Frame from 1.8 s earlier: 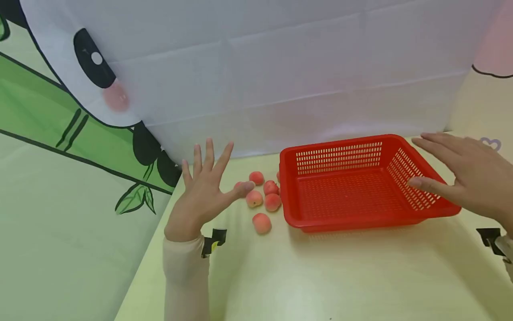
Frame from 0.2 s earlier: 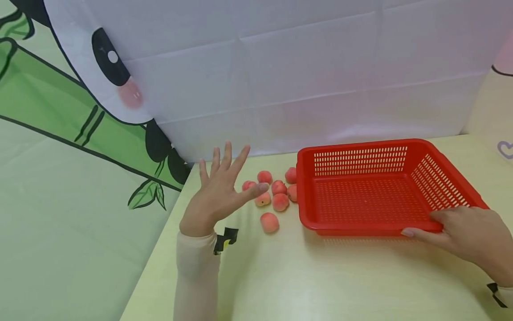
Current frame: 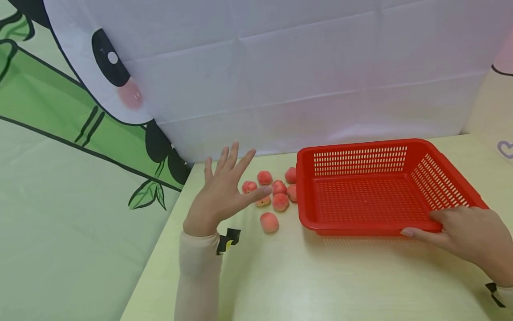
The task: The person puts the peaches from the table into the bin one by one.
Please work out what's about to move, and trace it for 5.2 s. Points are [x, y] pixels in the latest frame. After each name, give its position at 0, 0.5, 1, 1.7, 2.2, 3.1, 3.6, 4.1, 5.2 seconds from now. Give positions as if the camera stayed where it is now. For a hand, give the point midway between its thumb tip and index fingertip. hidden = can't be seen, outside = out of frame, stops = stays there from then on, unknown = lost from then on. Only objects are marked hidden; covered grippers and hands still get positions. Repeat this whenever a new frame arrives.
small pink peach: [269, 223] [269, 223] [269, 223] [271, 222] [272, 223] [273, 224] [269, 213] [266, 202] [290, 162]
left hand: [255, 168] [268, 183] [272, 203] [272, 222] [274, 227] [272, 227] [268, 217] [265, 208] [286, 157]

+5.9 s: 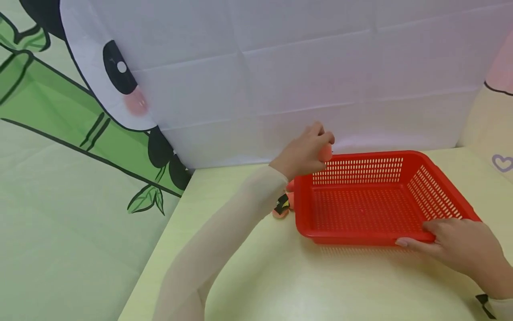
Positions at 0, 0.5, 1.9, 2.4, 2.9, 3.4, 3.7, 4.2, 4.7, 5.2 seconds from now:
small pink peach: [325, 152] [329, 165] [327, 182] [327, 185] [326, 189] [326, 194] [326, 195] [325, 194] stops
left hand: [321, 155] [324, 162] [320, 180] [320, 184] [319, 187] [322, 193] [321, 193] [318, 192] [319, 192] [335, 152]

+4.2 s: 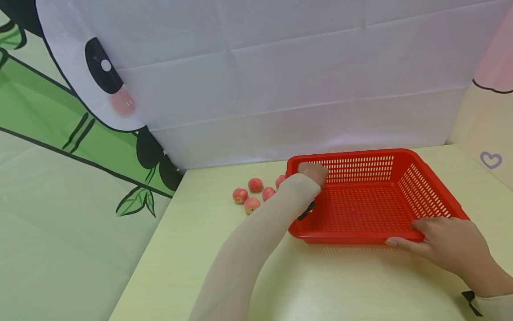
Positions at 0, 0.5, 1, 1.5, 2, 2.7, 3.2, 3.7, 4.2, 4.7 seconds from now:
left hand: [311, 188] [312, 189] [326, 148] [293, 133] [251, 148] [246, 170] [245, 191] [248, 204] [250, 210] [256, 212]

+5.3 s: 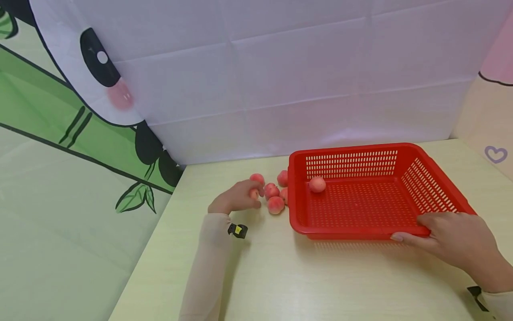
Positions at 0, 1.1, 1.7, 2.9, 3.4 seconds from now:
small pink and yellow peach: [254, 193] [251, 180] [256, 171] [340, 121] [354, 132]
left hand: [254, 200] [252, 185] [256, 177] [337, 123] [347, 138]

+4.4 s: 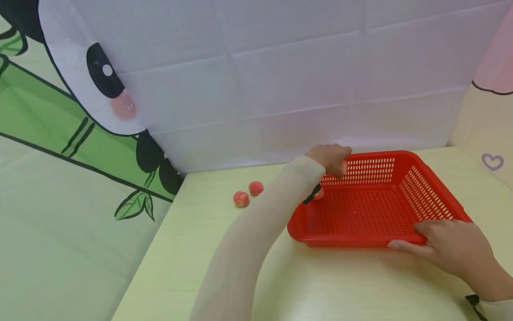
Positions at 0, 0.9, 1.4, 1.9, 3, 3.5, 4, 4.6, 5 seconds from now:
small pink and yellow peach: [342, 167] [337, 181] [336, 186] [333, 190] stops
left hand: [333, 166] [328, 178] [327, 183] [325, 188] [330, 185] [327, 157] [293, 137] [264, 146] [237, 154]

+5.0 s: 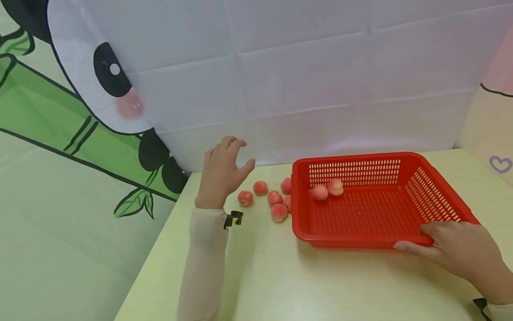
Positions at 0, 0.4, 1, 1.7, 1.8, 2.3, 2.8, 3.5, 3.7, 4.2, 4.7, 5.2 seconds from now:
small pink peach: [245, 198] [245, 198] [245, 198] [245, 198] [246, 201] [249, 204] [248, 195] [247, 193] [248, 195] [247, 192] [249, 184] [251, 179]
left hand: [242, 153] [238, 166] [237, 172] [241, 193] [241, 195] [246, 202] [246, 198] [250, 195] [248, 188] [245, 185] [250, 182] [253, 178]

